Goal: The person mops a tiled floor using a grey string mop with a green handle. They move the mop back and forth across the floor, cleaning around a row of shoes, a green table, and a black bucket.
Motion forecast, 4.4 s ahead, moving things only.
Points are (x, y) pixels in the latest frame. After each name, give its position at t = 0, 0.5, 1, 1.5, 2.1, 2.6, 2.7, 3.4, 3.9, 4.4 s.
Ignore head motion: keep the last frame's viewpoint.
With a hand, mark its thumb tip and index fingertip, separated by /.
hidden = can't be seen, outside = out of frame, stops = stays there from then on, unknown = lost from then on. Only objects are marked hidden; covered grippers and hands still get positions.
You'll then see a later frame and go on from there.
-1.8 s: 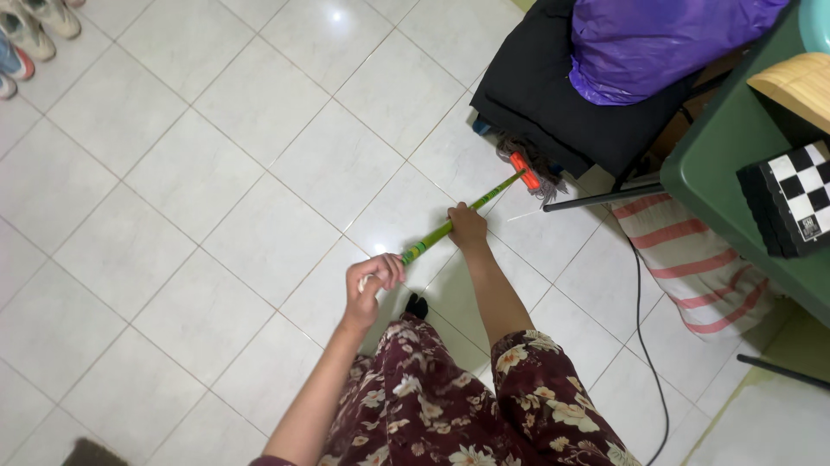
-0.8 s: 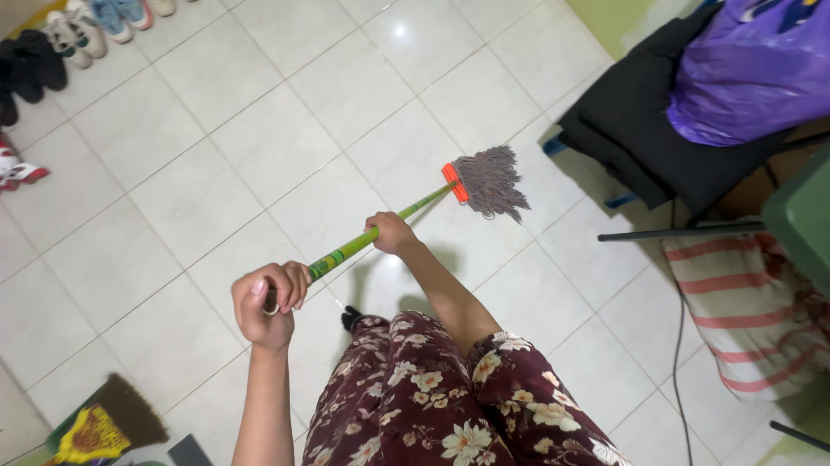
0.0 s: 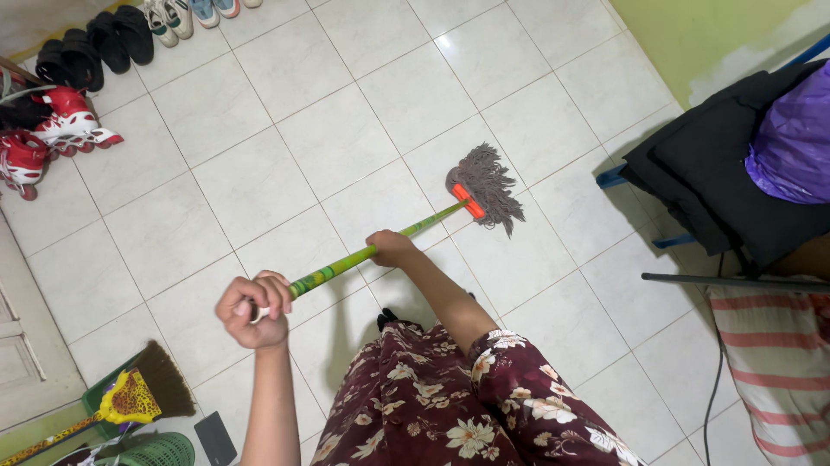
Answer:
grey string mop with green handle: (421, 225) (508, 183) (572, 162) (493, 175) (413, 196) (506, 168) (529, 160) (649, 126) (645, 123) (572, 135)
left hand: (243, 299)/(260, 307) (389, 254)/(404, 261) (496, 225)/(503, 234) (379, 234)/(402, 256) (252, 278)/(267, 287) (362, 209)/(372, 220) (394, 201)/(400, 211) (572, 184)/(571, 198) (580, 170)/(575, 184) (504, 145)/(501, 175)
right hand: (373, 254)/(374, 255) (459, 222)/(462, 213) (521, 201)/(521, 190) (446, 205)/(441, 204) (370, 227)/(377, 230) (450, 199)/(445, 192) (468, 191)/(467, 187) (585, 170)/(591, 150) (569, 155)/(581, 151) (496, 161)/(513, 169)

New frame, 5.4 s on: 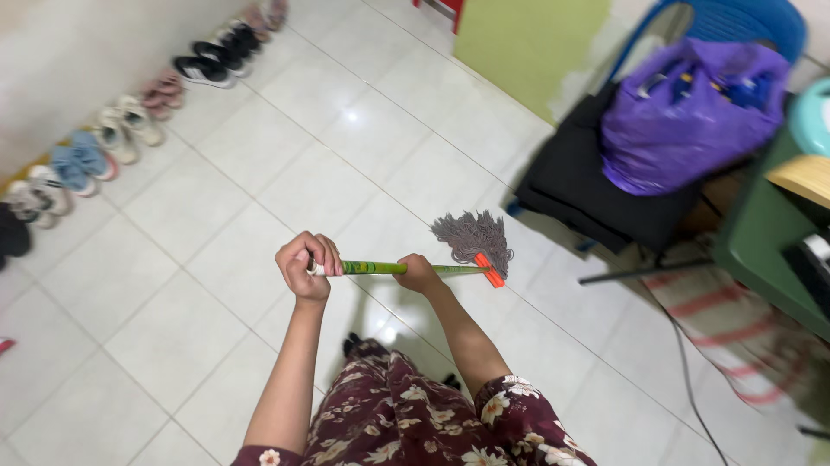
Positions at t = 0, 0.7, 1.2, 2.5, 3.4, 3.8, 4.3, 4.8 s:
grey string mop with green handle: (441, 269) (570, 331) (546, 366) outside outside outside outside outside
left hand: (305, 251)/(319, 265) (485, 331)/(486, 338) (463, 359)/(459, 372) outside outside outside outside outside
right hand: (396, 273)/(403, 278) (507, 323)/(514, 322) (481, 340)/(492, 348) outside outside outside outside outside

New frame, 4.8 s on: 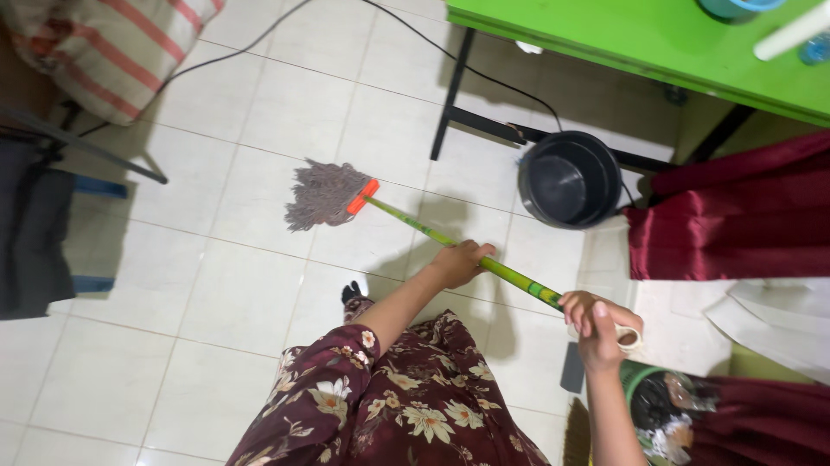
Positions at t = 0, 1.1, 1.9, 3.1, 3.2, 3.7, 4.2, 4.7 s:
grey string mop with green handle: (424, 229) (398, 173) (266, 136) (318, 256) (299, 268) (178, 356) (167, 364) (345, 333)
left hand: (486, 269)/(489, 255) (456, 213)/(450, 201) (328, 167)/(324, 153) (389, 249)/(379, 242) (373, 257)/(362, 252) (270, 334)/(257, 321) (253, 348)/(244, 333) (396, 334)/(390, 322)
right hand: (603, 304)/(585, 335) (544, 224)/(548, 245) (364, 138)/(375, 157) (473, 235)/(493, 252) (450, 255)/(468, 269) (305, 350)/(326, 362) (272, 389)/(292, 398) (472, 409)/(485, 423)

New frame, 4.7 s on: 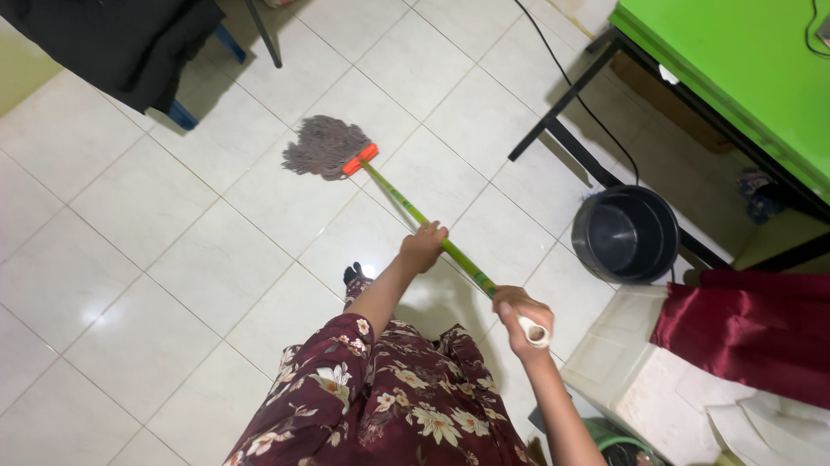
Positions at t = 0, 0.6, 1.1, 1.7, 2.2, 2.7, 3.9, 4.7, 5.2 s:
grey string mop with green handle: (410, 208) (446, 220) (383, 131) (367, 115) (443, 168) (520, 308) (513, 161) (551, 202) (564, 349)
left hand: (443, 249)/(442, 236) (477, 261)/(479, 248) (413, 192)/(413, 169) (407, 166)/(413, 151) (489, 223)/(492, 212) (544, 372)/(553, 363) (513, 225)/(524, 205) (547, 258)/(557, 250) (557, 400)/(566, 394)
right hand: (503, 304)/(505, 325) (563, 329)/(547, 348) (436, 219)/(437, 228) (458, 160)/(454, 193) (581, 244)/(563, 279) outside (564, 256)/(545, 267) (655, 325)/(619, 342) outside

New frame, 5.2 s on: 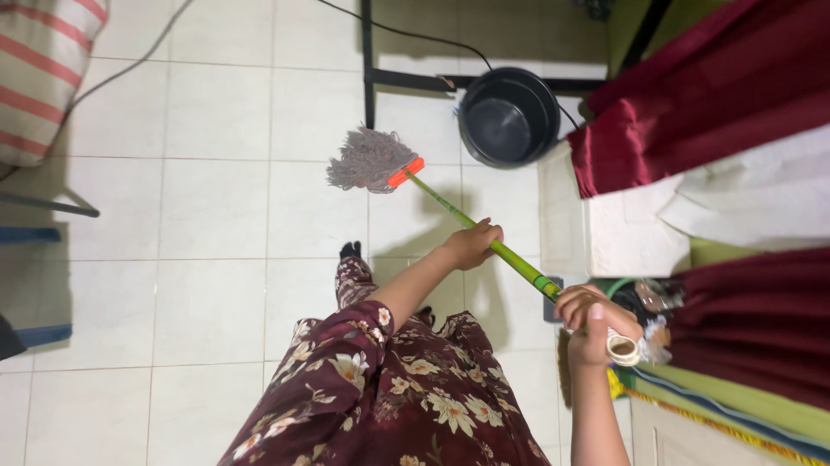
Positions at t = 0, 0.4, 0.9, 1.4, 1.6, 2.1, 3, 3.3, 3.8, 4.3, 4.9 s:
grey string mop with green handle: (455, 211) (503, 241) (450, 205) (413, 150) (407, 133) (416, 140) (431, 237) (332, 265) (141, 332) (101, 351) (237, 334)
left hand: (493, 252)/(495, 243) (538, 301)/(536, 287) (476, 261)/(482, 253) (429, 216)/(440, 198) (415, 210)/(428, 191) (434, 196)/(440, 184) (480, 266)/(473, 250) (403, 269)/(392, 257) (238, 306)/(226, 300) (201, 327)/(189, 317) (326, 298)/(312, 295)
right hand: (597, 305)/(576, 326) (667, 401)/(635, 405) (560, 339)/(539, 345) (477, 246)/(461, 257) (465, 241)/(453, 252) (481, 213)/(465, 229) (613, 327)/(603, 341) (505, 310)/(501, 325) (267, 321)/(270, 335) (211, 335)/(217, 350) (385, 310)/(403, 319)

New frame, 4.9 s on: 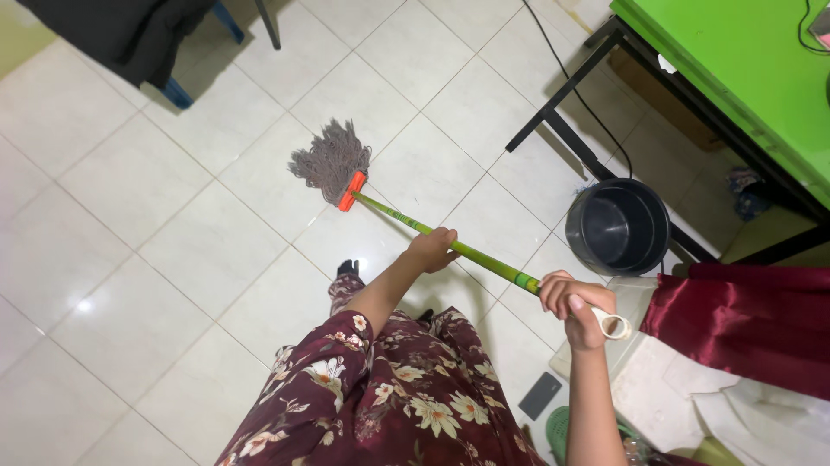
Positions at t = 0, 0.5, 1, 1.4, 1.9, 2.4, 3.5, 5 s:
grey string mop with green handle: (410, 221) (382, 240) (284, 220) (213, 195) (221, 195) (303, 225) (285, 271) (233, 255)
left hand: (459, 254)/(450, 243) (431, 273)/(425, 259) (346, 250)/(339, 234) (280, 229)/(272, 208) (291, 229)/(291, 211) (370, 253)/(364, 242) (358, 286)/(352, 278) (315, 274)/(312, 262)
right hand: (574, 299)/(565, 318) (530, 337)/(523, 347) (397, 290)/(395, 299) (306, 243)/(301, 258) (312, 250)/(308, 265) (407, 288)/(409, 312) (432, 328)/(429, 339) (338, 312)/(335, 322)

